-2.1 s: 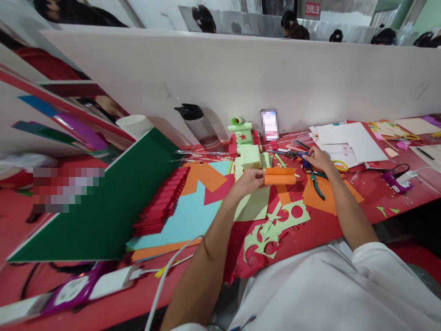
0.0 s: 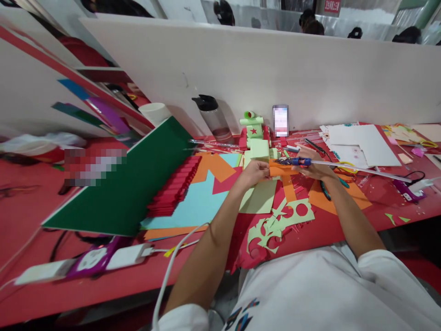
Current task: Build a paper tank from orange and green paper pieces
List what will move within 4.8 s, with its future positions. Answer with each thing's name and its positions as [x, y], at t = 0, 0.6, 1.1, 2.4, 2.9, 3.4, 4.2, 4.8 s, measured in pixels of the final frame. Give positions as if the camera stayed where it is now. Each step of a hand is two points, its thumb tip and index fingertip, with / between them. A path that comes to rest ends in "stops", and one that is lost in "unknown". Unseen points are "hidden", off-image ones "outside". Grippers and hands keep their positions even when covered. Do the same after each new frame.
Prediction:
blue hot glue gun: [300, 162] [296, 165] [296, 163] [296, 162] [302, 159] [305, 158] [307, 158] [309, 156]
left hand: [276, 172]/[274, 174] [275, 173]/[274, 173] [274, 173]/[274, 175] [274, 172]/[273, 173] [270, 170]/[270, 170] stops
right hand: [291, 167]/[301, 166] [286, 170]/[297, 169] [287, 167]/[298, 167] [288, 167]/[299, 168] [295, 163]/[303, 164] [297, 162]/[303, 162] [300, 161]/[305, 160] [302, 159]/[309, 159]

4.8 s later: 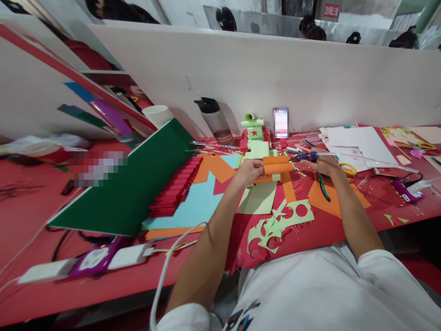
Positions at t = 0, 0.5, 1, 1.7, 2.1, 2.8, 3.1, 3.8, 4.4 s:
orange paper tube: [277, 165] [278, 165] [281, 168] [286, 171] [287, 173] [284, 171] [284, 170] [282, 169] [281, 168]
blue hot glue gun: [309, 157] [310, 156] [306, 158] [300, 160] [299, 161] [301, 160] [301, 160] [304, 160] [306, 158]
left hand: [268, 171]/[270, 170] [268, 172]/[270, 171] [273, 173]/[271, 174] [276, 175]/[277, 176] [277, 176]/[279, 176] [275, 175]/[275, 176] [276, 175]/[274, 176] [275, 173]/[272, 175] [272, 173]/[271, 174]
right hand: [301, 160]/[308, 160] [302, 159]/[309, 159] [298, 161]/[305, 162] [292, 164]/[301, 165] [290, 165]/[301, 166] [293, 164]/[302, 164] [293, 164]/[302, 165] [297, 163]/[301, 164] [298, 161]/[302, 163]

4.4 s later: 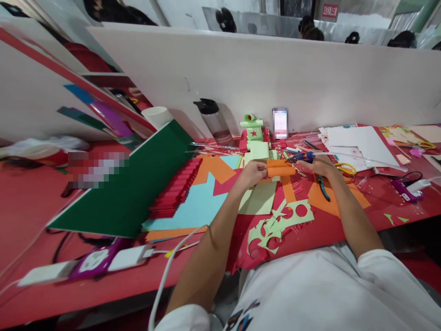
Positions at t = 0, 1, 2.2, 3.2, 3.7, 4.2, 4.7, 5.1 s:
blue hot glue gun: [305, 158] [308, 158] [326, 141] [317, 157] [320, 160] stops
left hand: [271, 173]/[271, 175] [270, 173]/[270, 174] [271, 172]/[273, 171] [270, 172]/[273, 172] [271, 169]/[275, 167] [275, 172]/[277, 170] [279, 172]/[280, 171] [281, 171]/[280, 170]
right hand: [297, 161]/[302, 163] [299, 161]/[305, 164] [316, 152]/[316, 154] [316, 164]/[320, 161] [301, 162]/[297, 155] [294, 169]/[287, 163] [291, 170]/[286, 166] [293, 170]/[287, 167]

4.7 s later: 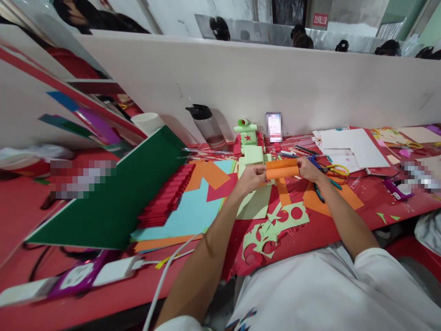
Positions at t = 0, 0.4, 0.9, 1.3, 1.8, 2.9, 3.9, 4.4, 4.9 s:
right hand: [285, 173]/[280, 169] [287, 173]/[281, 171] [291, 175]/[284, 175] [290, 173]/[282, 172] [288, 173]/[280, 171] [288, 174]/[279, 172] [287, 172]/[283, 171] [288, 168]/[287, 166] [289, 166]/[294, 164]

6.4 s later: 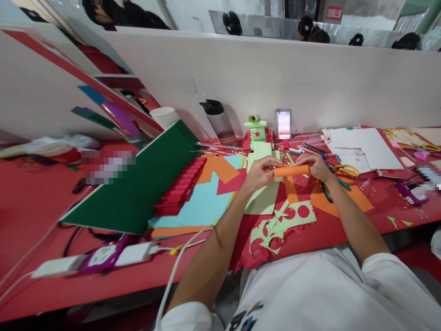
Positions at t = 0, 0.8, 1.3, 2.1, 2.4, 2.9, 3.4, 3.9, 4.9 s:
orange paper tube: [291, 171] [289, 168] [288, 174] [285, 165] [288, 158] [284, 152] [263, 152] stops
left hand: [280, 171]/[281, 166] [276, 167]/[276, 162] [280, 177]/[285, 175] [274, 168]/[279, 165] [272, 158]/[270, 160] [249, 149]/[251, 148] [250, 156]/[250, 152] [251, 156]/[249, 155] [254, 154]/[252, 148]
right hand: [297, 170]/[297, 168] [298, 163]/[305, 161] [297, 174]/[290, 173] [297, 161]/[298, 163] [299, 157]/[301, 157] [293, 155]/[296, 153] [275, 152]/[276, 151] [277, 154]/[276, 152] [273, 148]/[273, 148]

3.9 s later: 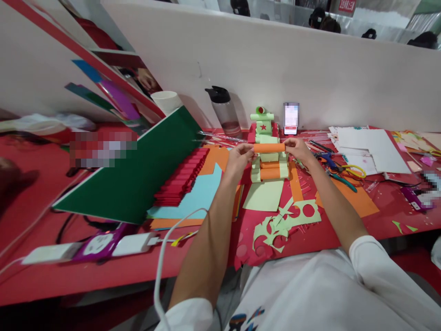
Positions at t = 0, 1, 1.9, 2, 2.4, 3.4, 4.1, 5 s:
left hand: [258, 150]/[254, 148] [261, 148]/[258, 142] [262, 150]/[258, 146] [264, 151]/[260, 147] [259, 143]/[262, 145] [263, 157]/[264, 151] [257, 153]/[254, 147] [261, 146]/[258, 141]

